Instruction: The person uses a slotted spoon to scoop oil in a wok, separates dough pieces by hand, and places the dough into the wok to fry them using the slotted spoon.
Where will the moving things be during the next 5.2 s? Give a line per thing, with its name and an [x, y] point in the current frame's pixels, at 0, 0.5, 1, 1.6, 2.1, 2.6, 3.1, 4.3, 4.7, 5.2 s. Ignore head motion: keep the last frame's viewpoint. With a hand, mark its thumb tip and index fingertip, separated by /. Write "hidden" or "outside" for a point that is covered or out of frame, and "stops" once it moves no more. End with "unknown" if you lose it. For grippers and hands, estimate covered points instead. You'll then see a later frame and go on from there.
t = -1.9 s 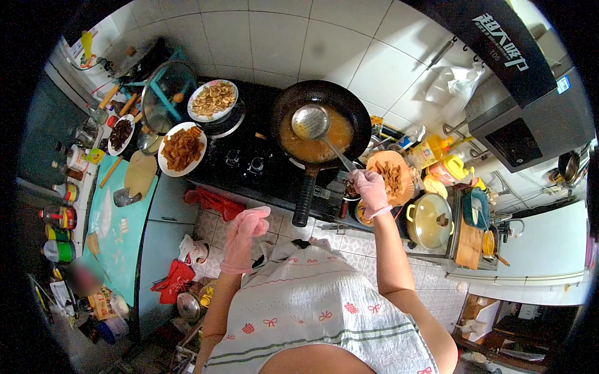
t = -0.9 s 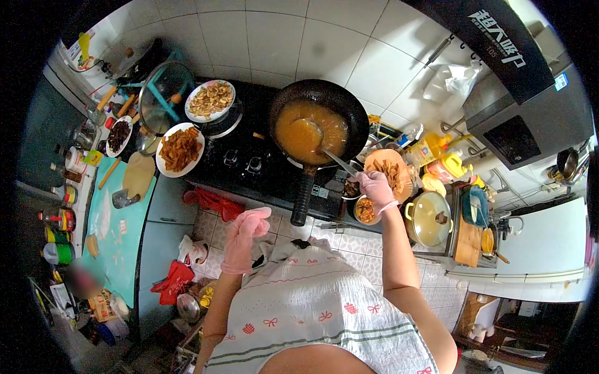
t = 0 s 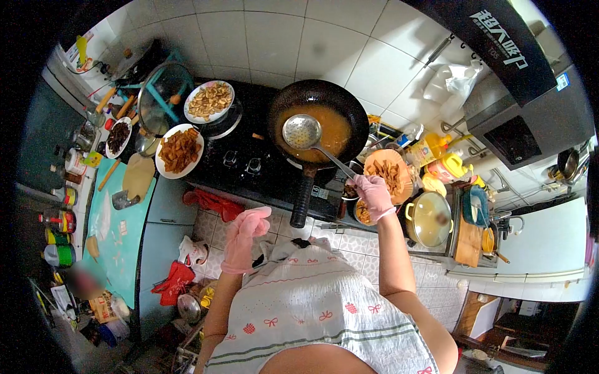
metal slotted spoon: [317, 146] [320, 144] [322, 145] [320, 145] [338, 133] [358, 123] [352, 144] [324, 136] stops
left hand: [254, 216]/[266, 212] [254, 217]/[266, 214] [254, 221]/[267, 218] [251, 221]/[263, 217] [250, 219]/[263, 216] [252, 217]/[265, 214] [255, 217]/[266, 214] [240, 225]/[252, 222] [231, 230]/[245, 225] [209, 238]/[214, 241]
right hand: [356, 175]/[350, 185] [356, 176]/[351, 185] [356, 179]/[350, 187] [353, 172]/[347, 181] [359, 171]/[365, 172] [375, 169]/[380, 166] [376, 178]/[380, 180] [340, 180]/[351, 160] [351, 186]/[355, 173] [270, 239]/[276, 244]

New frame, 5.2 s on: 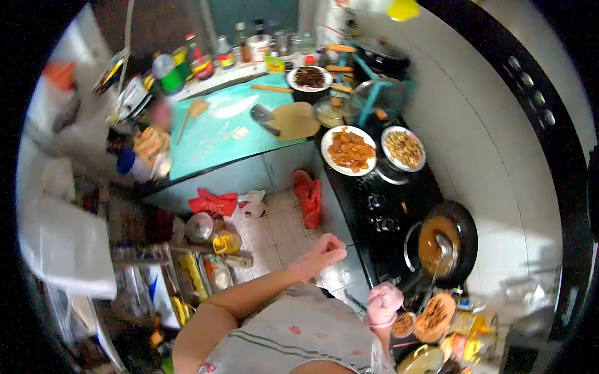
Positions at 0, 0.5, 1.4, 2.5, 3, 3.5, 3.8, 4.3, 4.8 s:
stack of cut dough pieces: [241, 133] [241, 133] [241, 133] [243, 123] [234, 95] [259, 133] [273, 144] [314, 196] [329, 212]
left hand: [343, 249]/[341, 252] [295, 225]/[281, 234] [187, 124]/[183, 132] [186, 114]/[185, 120] [200, 117]/[194, 126] [233, 138]/[222, 141] [256, 139]/[257, 130] [309, 196]/[321, 184] [324, 196]/[336, 193]
right hand: [374, 291]/[371, 298] [334, 265]/[331, 266] [251, 142]/[250, 140] [243, 120]/[242, 121] [238, 95]/[238, 91] [271, 128]/[272, 125] [289, 143]/[286, 134] [333, 194]/[327, 179] [348, 208]/[336, 193]

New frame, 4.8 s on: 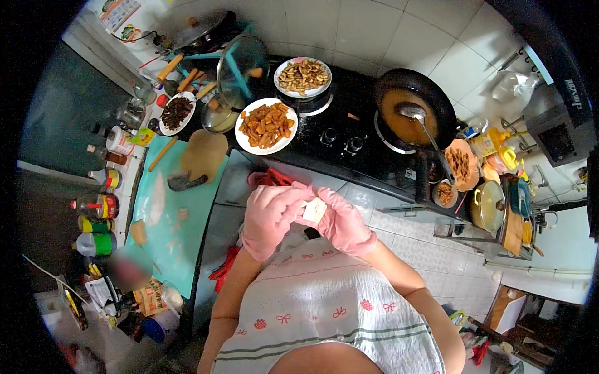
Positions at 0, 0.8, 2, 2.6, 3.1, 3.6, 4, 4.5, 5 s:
stack of cut dough pieces: [314, 209] [266, 212] [254, 210] [300, 195] [332, 181] [307, 183] [276, 201] [308, 192] [365, 178]
left hand: [295, 201]/[299, 189] [264, 228]/[261, 215] [251, 222]/[248, 216] unknown
right hand: [322, 188]/[299, 187] [294, 180]/[250, 193] [257, 205]/[242, 193] [308, 185]/[293, 172] [346, 167]/[328, 157] [347, 157]/[296, 159] [306, 170]/[262, 176] [342, 169]/[302, 167] [402, 164]/[361, 153]

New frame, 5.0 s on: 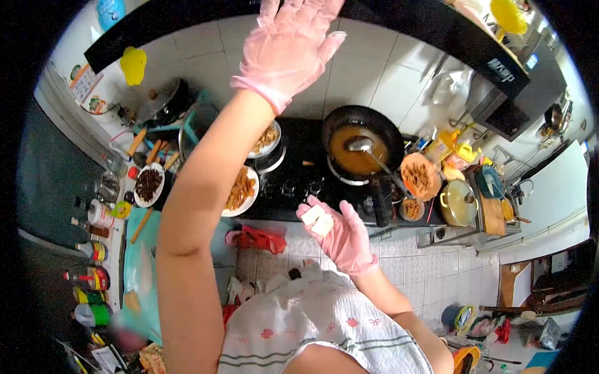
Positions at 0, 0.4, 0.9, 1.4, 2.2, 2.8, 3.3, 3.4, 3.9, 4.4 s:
stack of cut dough pieces: [318, 221] [291, 230] [250, 255] [240, 262] [234, 261] [237, 261] [236, 271] [235, 270] [237, 262] [232, 263]
left hand: [341, 37]/outside [266, 231]/[273, 213] [236, 264]/[236, 252] [230, 270]/[228, 259] [221, 270]/[220, 263] [231, 273]/[225, 263] [214, 257]/[212, 249] [220, 262]/[218, 254] [241, 281]/[235, 269] [235, 275]/[229, 268]
right hand: [346, 201]/[311, 200] [327, 200]/[281, 209] [271, 219]/[235, 236] [255, 232]/[224, 244] [231, 269]/[221, 249] [233, 270]/[225, 248] [234, 278]/[223, 260] [240, 275]/[228, 257] [250, 238]/[224, 248] [243, 243]/[218, 242]

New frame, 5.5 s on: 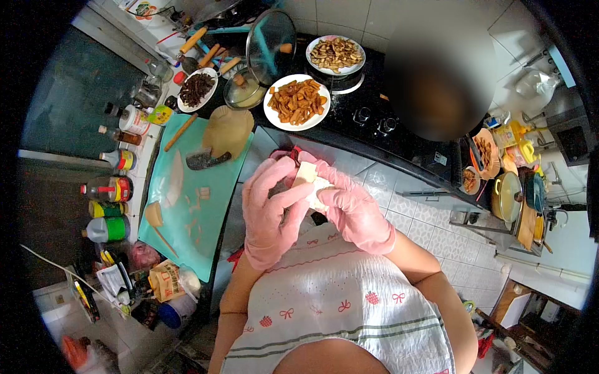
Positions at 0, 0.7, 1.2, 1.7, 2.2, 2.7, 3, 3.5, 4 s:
stack of cut dough pieces: [313, 185] [309, 198] [312, 196] [307, 191] [305, 191] [305, 201] [305, 198] [311, 196] [310, 204]
left hand: [304, 201]/[307, 187] [306, 197]/[308, 189] [309, 201]/[314, 184] [308, 201]/[315, 188] [295, 207]/[297, 202] [291, 192]/[294, 176] [300, 203]/[314, 185] [305, 214]/[307, 211] [294, 196]/[299, 181]
right hand: [321, 195]/[304, 158] [319, 203]/[300, 167] [321, 203]/[300, 170] [321, 202]/[298, 167] [317, 197]/[296, 165] [318, 213]/[289, 183] [325, 221]/[290, 183] [329, 219]/[294, 175] [324, 214]/[291, 192]

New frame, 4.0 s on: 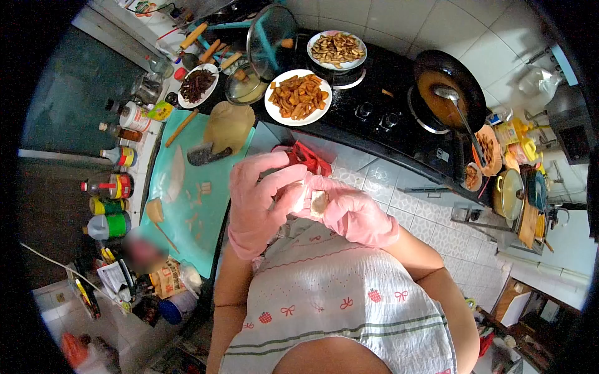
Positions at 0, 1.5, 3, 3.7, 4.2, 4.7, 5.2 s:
stack of cut dough pieces: [311, 198] [310, 193] [304, 191] [293, 188] [302, 183] [306, 196] [305, 182]
left hand: [295, 190]/[300, 175] [312, 202]/[317, 188] [308, 198]/[311, 191] [303, 211]/[311, 210] [312, 221]/[312, 220] [289, 184]/[296, 176] [312, 190]/[313, 178]
right hand: [325, 208]/[292, 186] [356, 151]/[291, 177] [341, 158]/[299, 172] [320, 183]/[289, 171] [318, 176]/[293, 164] [319, 176]/[290, 175] [353, 147]/[291, 171]

